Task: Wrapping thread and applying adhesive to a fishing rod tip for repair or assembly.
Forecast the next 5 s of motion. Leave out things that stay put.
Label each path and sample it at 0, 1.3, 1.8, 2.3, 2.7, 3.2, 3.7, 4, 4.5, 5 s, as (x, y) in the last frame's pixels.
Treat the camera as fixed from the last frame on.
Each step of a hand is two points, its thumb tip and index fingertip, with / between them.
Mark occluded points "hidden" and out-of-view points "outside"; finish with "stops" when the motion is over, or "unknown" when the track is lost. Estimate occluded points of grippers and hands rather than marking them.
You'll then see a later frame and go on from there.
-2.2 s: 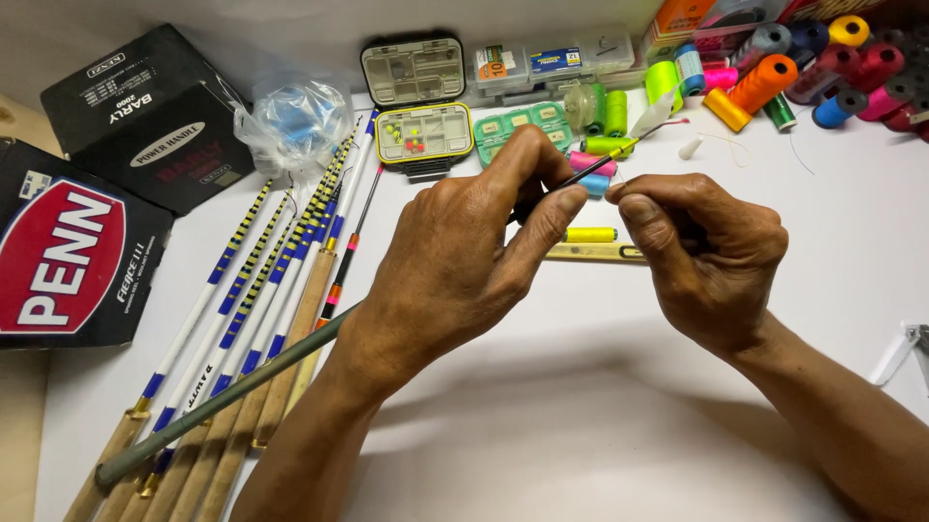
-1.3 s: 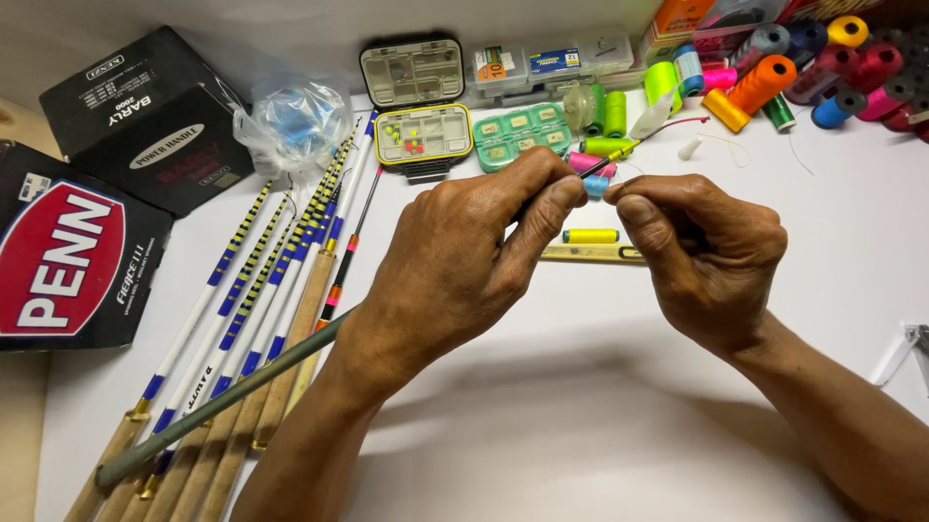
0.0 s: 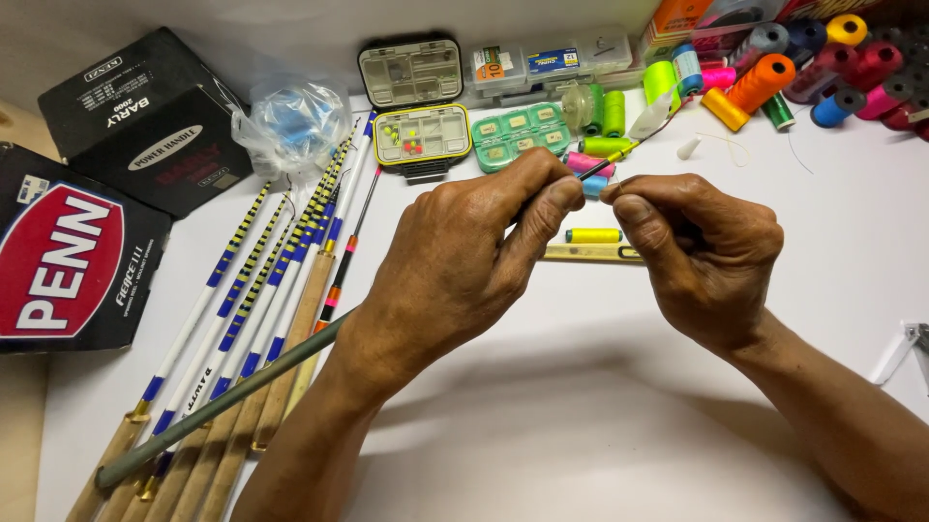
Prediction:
left hand: (571, 195)/(548, 210) (569, 193)/(558, 210) (578, 198)/(564, 190) (571, 190)/(548, 209) (572, 194)/(554, 215) (576, 192)/(551, 193) (570, 194)/(555, 178) (569, 188)/(547, 203) (569, 189)/(546, 204) (576, 194)/(566, 189)

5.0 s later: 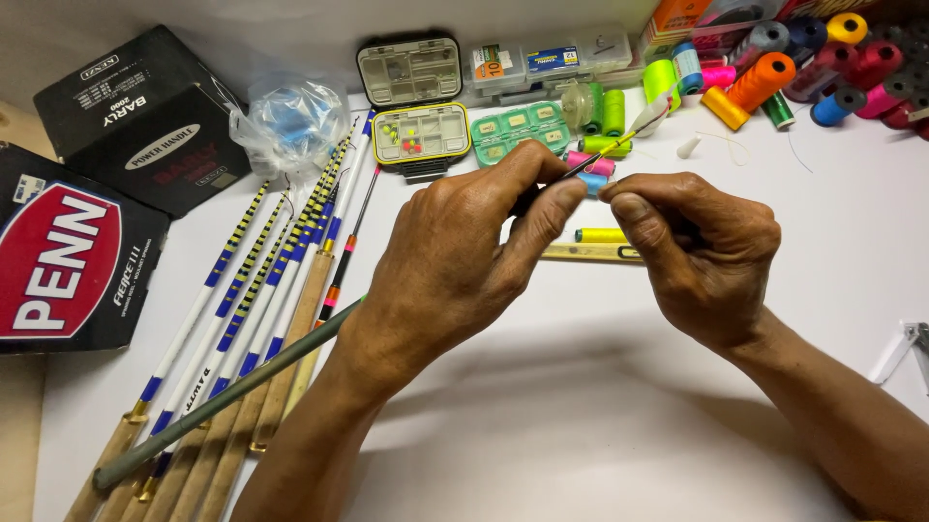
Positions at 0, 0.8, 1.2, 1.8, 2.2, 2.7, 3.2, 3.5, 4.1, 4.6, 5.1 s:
gray-green fishing rod with thin tip: (338, 322) (339, 322) (340, 324) (340, 325) (338, 327) (331, 311) (312, 296) (306, 298) (312, 321) (300, 342) (304, 350)
yellow utility knife: (589, 252) (589, 252) (589, 252) (589, 252) (589, 252) (589, 252) (560, 251) (553, 252) (627, 160) (620, 226) (625, 236)
left hand: (577, 194)/(566, 188) (570, 194)/(556, 191) (570, 189)/(563, 180) (574, 194)/(566, 187) (581, 198)/(606, 149) (556, 179)/(589, 125) (520, 139)/(542, 91) (520, 139)/(542, 90) (538, 159)/(564, 120) (551, 174)/(577, 151) (558, 190)/(589, 168)
right hand: (628, 200)/(614, 196) (628, 198)/(614, 194) (629, 199)/(615, 195) (631, 197)/(616, 193) (629, 197)/(612, 194) (669, 152)/(644, 121) (579, 268)/(576, 247) (571, 248)/(586, 254) (660, 185)/(637, 149) (648, 229)/(614, 217) (655, 237)/(619, 231)

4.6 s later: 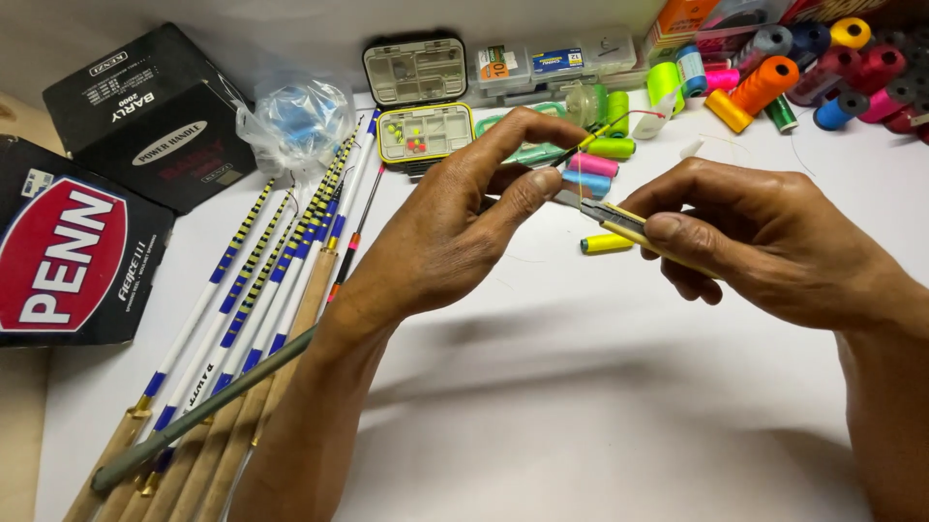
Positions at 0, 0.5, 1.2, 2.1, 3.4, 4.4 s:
gray-green fishing rod with thin tip: (309, 338) (313, 346) (327, 324) (332, 310) (368, 304) (369, 311)
yellow utility knife: (627, 226) (632, 236) (670, 258) (561, 304) (578, 285) (578, 285)
left hand: (560, 174)/(585, 151) (566, 189)/(596, 168) (560, 182)/(580, 159) (542, 168)/(562, 136) (565, 197)/(594, 153) (581, 192)/(606, 163)
right hand: (654, 230)/(620, 218) (661, 237)/(625, 232) (674, 238)/(638, 244) (573, 302)/(565, 305) (624, 194)/(628, 202) (623, 187)/(624, 192)

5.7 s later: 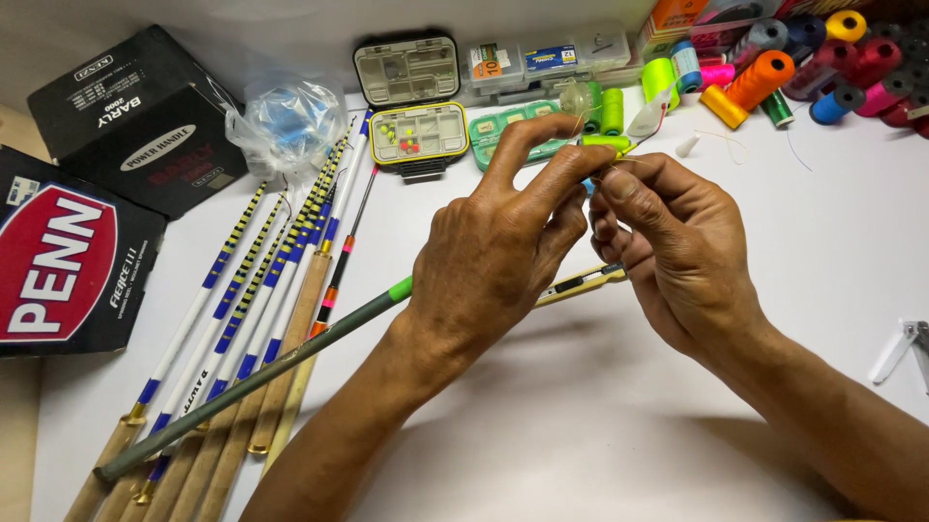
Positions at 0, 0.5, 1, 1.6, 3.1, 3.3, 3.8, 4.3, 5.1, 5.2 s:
left hand: (578, 199)/(606, 152) (595, 208)/(614, 158) (597, 201)/(613, 157) (587, 199)/(612, 157) (589, 199)/(604, 152) (583, 205)/(605, 152) (584, 195)/(605, 149) (591, 199)/(609, 157) (579, 196)/(607, 152) (581, 197)/(612, 157)
right hand: (613, 182)/(614, 197) (610, 190)/(612, 194) (606, 202)/(610, 208) (616, 192)/(615, 193) (612, 195)/(599, 194) (618, 189)/(599, 192) (612, 199)/(604, 186) (616, 192)/(604, 192) (649, 193)/(688, 162) (645, 195)/(682, 181)

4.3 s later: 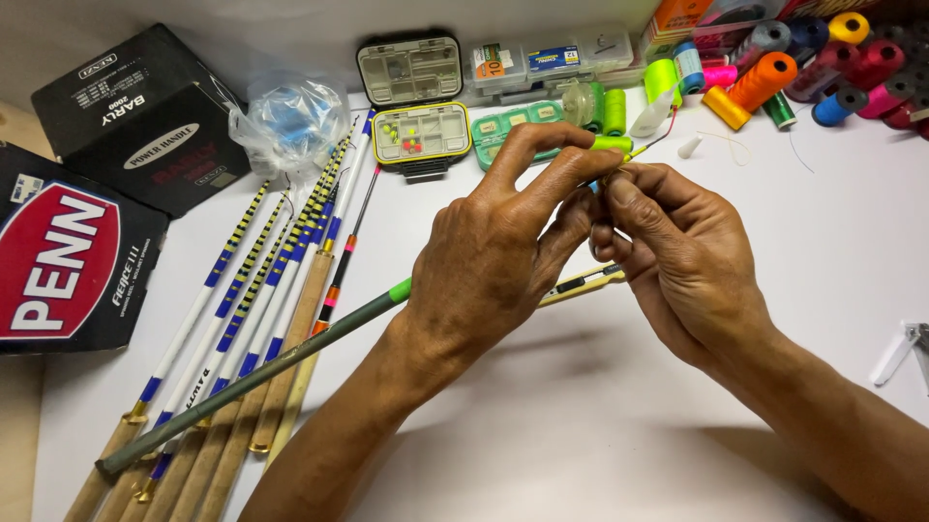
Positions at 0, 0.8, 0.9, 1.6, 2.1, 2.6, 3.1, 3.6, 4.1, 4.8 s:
gray-green fishing rod with thin tip: (383, 302) (380, 302) (379, 303) (372, 319) (368, 322) (362, 328) (363, 320) stops
left hand: (592, 201)/(611, 158) (580, 198)/(609, 154) (582, 198)/(614, 159) (565, 220)/(624, 179) (576, 218)/(627, 179) (599, 218)/(631, 188) (594, 208)/(623, 173) stops
right hand: (617, 193)/(606, 194) (650, 194)/(690, 164) (646, 197)/(684, 183) (611, 194)/(613, 191) (606, 233)/(613, 232) (588, 255)/(602, 253) (647, 188)/(674, 160) (656, 180)/(677, 167) (665, 182)/(689, 178) (712, 152)/(738, 149)

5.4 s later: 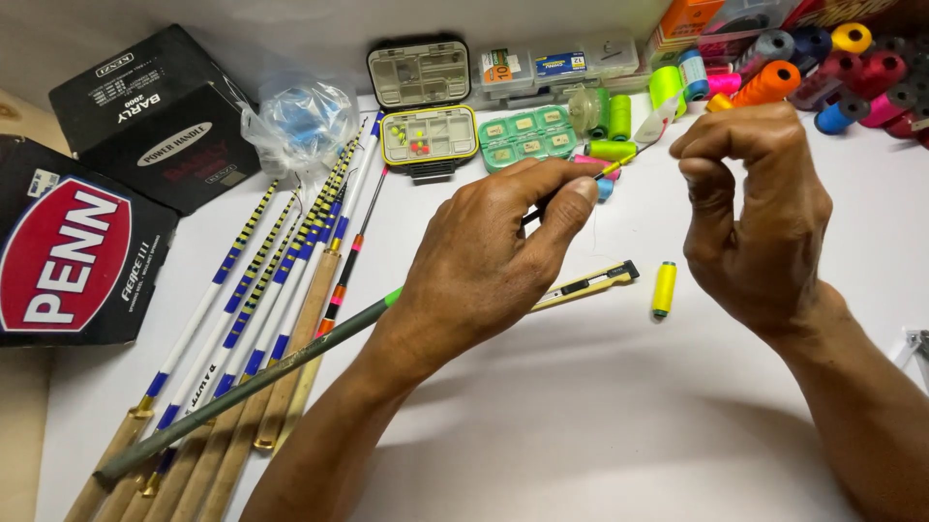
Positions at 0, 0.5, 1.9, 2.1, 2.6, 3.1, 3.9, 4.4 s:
gray-green fishing rod with thin tip: (376, 310) (377, 311) (379, 292) (380, 293) (382, 295) (383, 295) (389, 295) (391, 297)
left hand: (586, 183)/(602, 176) (582, 172)/(539, 236) (588, 175)/(596, 143) (586, 177)/(597, 142) (588, 183)/(603, 141) (593, 181)/(602, 138) stops
right hand: (702, 154)/(698, 156) (668, 167)/(669, 176) (630, 182)/(616, 171) (630, 180)/(617, 167) (638, 182)/(622, 170) (636, 183)/(624, 170) (626, 189)/(617, 177) (644, 187)/(635, 174)

